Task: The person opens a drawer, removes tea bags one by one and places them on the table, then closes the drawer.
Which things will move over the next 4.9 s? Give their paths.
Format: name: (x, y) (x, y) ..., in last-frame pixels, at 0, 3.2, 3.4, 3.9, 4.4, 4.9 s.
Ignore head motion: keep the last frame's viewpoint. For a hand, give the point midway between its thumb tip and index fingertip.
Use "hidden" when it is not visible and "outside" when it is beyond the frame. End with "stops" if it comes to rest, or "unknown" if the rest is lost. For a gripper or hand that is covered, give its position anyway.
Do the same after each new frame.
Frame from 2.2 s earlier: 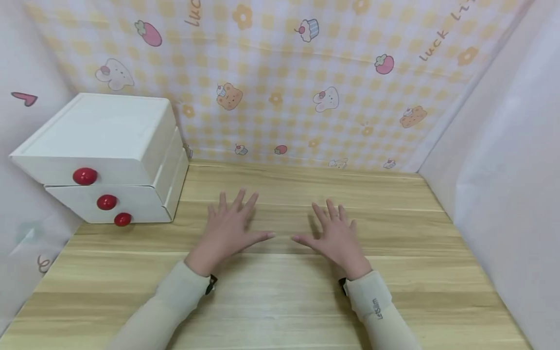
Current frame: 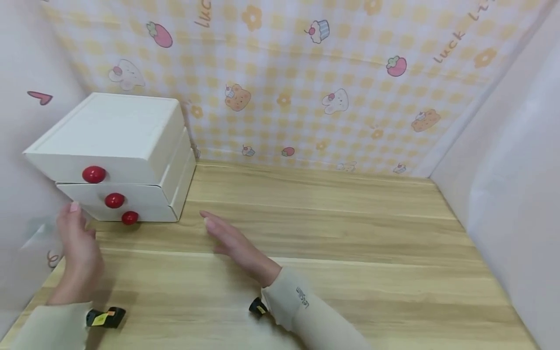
white three-drawer cabinet: (121, 156) (120, 156) (122, 156) (128, 158) (147, 161) (180, 162)
white drawer with red knob: (95, 170) (98, 171) (102, 169) (111, 172) (135, 175) (171, 177)
white drawer with red knob: (115, 195) (118, 197) (121, 196) (128, 197) (148, 201) (180, 202)
right hand: (197, 217) (158, 204) (160, 201) (169, 201) (190, 207) (218, 215)

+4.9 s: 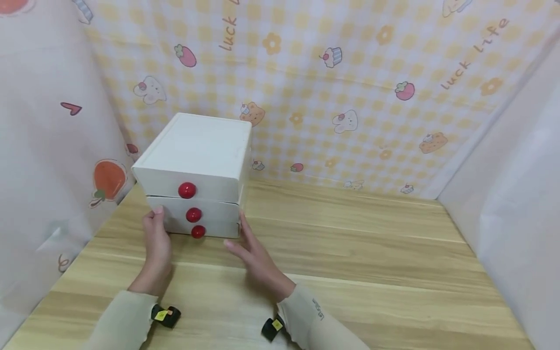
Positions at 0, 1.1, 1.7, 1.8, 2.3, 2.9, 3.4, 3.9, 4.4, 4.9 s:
white three-drawer cabinet: (197, 172) (279, 171) (308, 175) (311, 176) (316, 175) stops
white drawer with red knob: (188, 186) (279, 183) (310, 187) (314, 187) (318, 186) stops
white drawer with red knob: (194, 210) (277, 205) (305, 208) (308, 208) (311, 208) stops
left hand: (152, 208) (241, 207) (268, 212) (271, 212) (277, 211) (276, 212) (258, 172) (283, 129) stops
right hand: (230, 224) (305, 217) (333, 216) (337, 215) (341, 212) (342, 212) (346, 209) (332, 203) (312, 198) (315, 197)

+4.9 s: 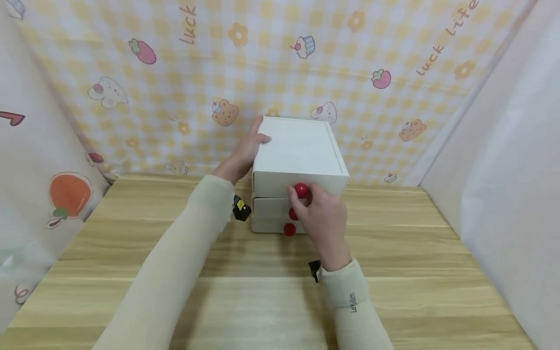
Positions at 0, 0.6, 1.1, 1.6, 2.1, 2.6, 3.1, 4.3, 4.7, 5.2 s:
white drawer with red knob: (300, 186) (301, 204) (303, 228) (305, 235) stops
black and white tea bag: hidden (285, 210) (285, 210) (285, 210) (285, 210) (285, 210) (284, 212) (293, 192) (317, 195) (370, 195)
right hand: (296, 197) (300, 217) (302, 242) (299, 252) (317, 226) (308, 211) (295, 212) (308, 195) (336, 197) (389, 200)

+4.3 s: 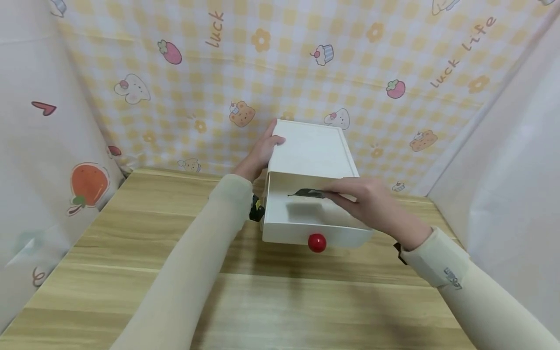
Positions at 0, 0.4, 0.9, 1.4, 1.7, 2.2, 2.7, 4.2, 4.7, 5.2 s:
white drawer with red knob: (317, 236) (317, 236) (317, 236) (317, 236) (317, 236) (317, 236) (317, 236) (317, 236) (317, 235) (316, 224)
black and white tea bag: (310, 193) (336, 197) (386, 200) (388, 233) (376, 241) (370, 247) (369, 249) (379, 246) stops
right hand: (323, 197) (352, 199) (402, 206) (390, 234) (381, 246) (376, 255) (366, 261) (333, 258) (308, 245) (305, 232)

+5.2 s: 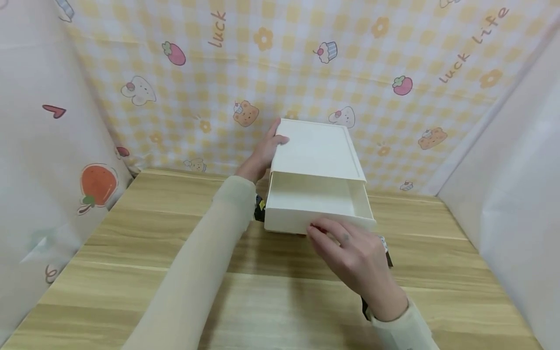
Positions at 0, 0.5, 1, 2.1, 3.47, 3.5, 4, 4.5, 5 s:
white drawer with red knob: (319, 224) (317, 204) (317, 189) stops
white drawer with red knob: hidden (309, 213) (309, 213) (309, 213) (310, 211) (310, 210) (310, 212) (310, 215) (311, 227)
right hand: (307, 232) (306, 214) (307, 196) (296, 222) (302, 217) (302, 217) (303, 216) (302, 221) (301, 233)

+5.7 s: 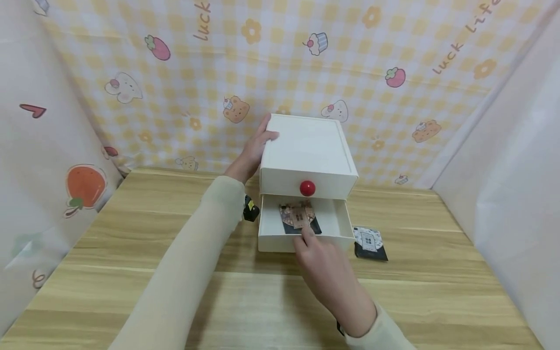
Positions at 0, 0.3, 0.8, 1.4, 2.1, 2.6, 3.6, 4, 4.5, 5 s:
white drawer with red knob: (304, 244) (305, 256) (305, 266) stops
black and orange tea bag: (299, 218) (299, 218) (299, 218) (299, 218) (299, 218) (291, 237) (294, 239) (297, 231) (311, 229) (343, 230)
right hand: (300, 249) (301, 264) (300, 273) (289, 280) (310, 254) (304, 251) (290, 245) (296, 233) (316, 231) (347, 233)

